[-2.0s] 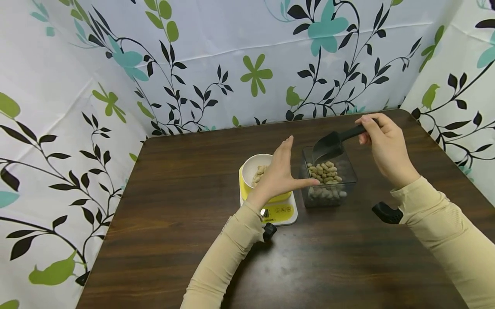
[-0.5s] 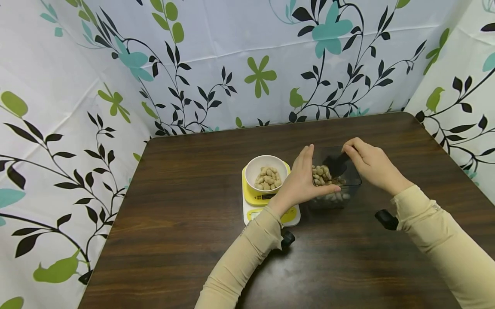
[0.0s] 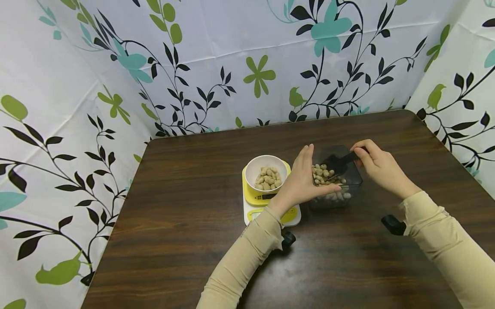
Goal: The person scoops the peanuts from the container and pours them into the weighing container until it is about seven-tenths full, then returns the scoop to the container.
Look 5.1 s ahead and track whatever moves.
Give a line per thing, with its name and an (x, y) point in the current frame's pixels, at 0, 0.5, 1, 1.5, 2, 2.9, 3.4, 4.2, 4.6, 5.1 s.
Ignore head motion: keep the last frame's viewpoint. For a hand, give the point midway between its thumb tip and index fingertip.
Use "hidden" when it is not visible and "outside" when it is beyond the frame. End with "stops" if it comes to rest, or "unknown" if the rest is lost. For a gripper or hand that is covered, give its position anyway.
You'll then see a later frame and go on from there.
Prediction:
right hand: (349, 150) (349, 149) (352, 153) (351, 153) (350, 154) (351, 155) (354, 154) (354, 153) (357, 153) (362, 154)

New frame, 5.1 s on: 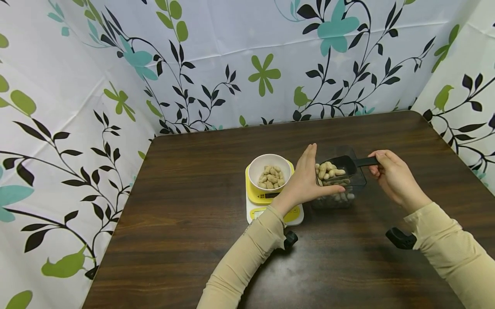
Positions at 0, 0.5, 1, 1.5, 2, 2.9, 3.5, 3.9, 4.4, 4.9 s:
black plastic scoop: (345, 165) (344, 166) (346, 163) (344, 161) (346, 161) (350, 164) (351, 163) (352, 163) (350, 153) (333, 137)
scoopful of peanuts: (329, 171) (328, 170) (328, 167) (327, 165) (328, 164) (332, 164) (335, 165) (337, 164) (335, 154) (316, 139)
right hand: (367, 154) (364, 154) (367, 156) (364, 154) (366, 157) (371, 160) (371, 160) (372, 158) (371, 148) (354, 129)

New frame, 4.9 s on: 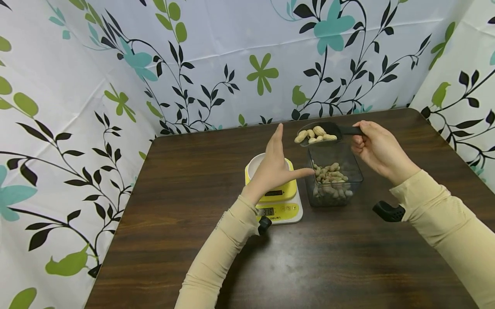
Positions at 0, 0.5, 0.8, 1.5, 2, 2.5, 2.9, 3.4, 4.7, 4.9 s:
black plastic scoop: (331, 132) (306, 138) (300, 143) (297, 150) (293, 154) (292, 156) (294, 151) (289, 151) (302, 142) (320, 141)
scoopful of peanuts: (315, 135) (292, 142) (287, 147) (284, 155) (283, 160) (282, 165) (278, 166) hidden hidden hidden
left hand: (292, 147) (266, 150) (260, 156) (259, 165) (260, 167) (260, 167) (260, 167) (260, 167) (269, 156) (280, 153)
right hand: (352, 124) (327, 129) (321, 133) (315, 140) (311, 142) (306, 141) (302, 138) (301, 137) (321, 123) (338, 118)

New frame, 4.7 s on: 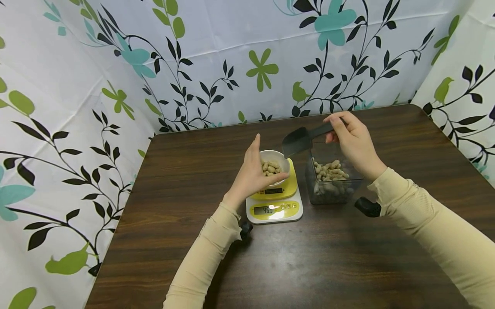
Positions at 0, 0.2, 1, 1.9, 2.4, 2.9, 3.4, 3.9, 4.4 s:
black plastic scoop: (302, 139) (320, 139) (346, 152) (346, 157) (344, 163) stops
left hand: (269, 153) (280, 150) (320, 156) stops
right hand: (322, 120) (339, 115) (343, 122) (338, 139) (348, 151) (350, 146) (342, 146) (347, 149) (353, 144)

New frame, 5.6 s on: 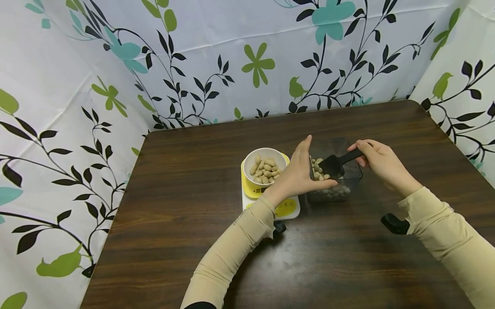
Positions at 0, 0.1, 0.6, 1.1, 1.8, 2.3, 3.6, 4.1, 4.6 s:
black plastic scoop: (336, 163) (336, 163) (339, 167) (337, 163) (340, 164) (345, 160) hidden (347, 161) (348, 159)
right hand: (348, 146) (348, 146) (346, 152) (349, 148) (358, 147) (365, 147) unknown

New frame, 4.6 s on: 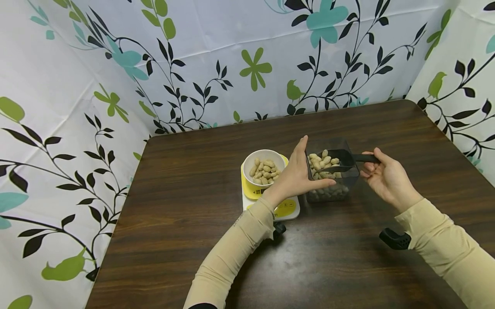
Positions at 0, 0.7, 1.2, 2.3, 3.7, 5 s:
black plastic scoop: (345, 159) (343, 144) (317, 133) (286, 150) (286, 149) (291, 143)
scoopful of peanuts: (323, 161) (320, 146) (294, 137) (269, 156) (265, 166) hidden
right hand: (363, 150) (364, 133) (336, 121) (304, 137) (299, 133) (310, 125)

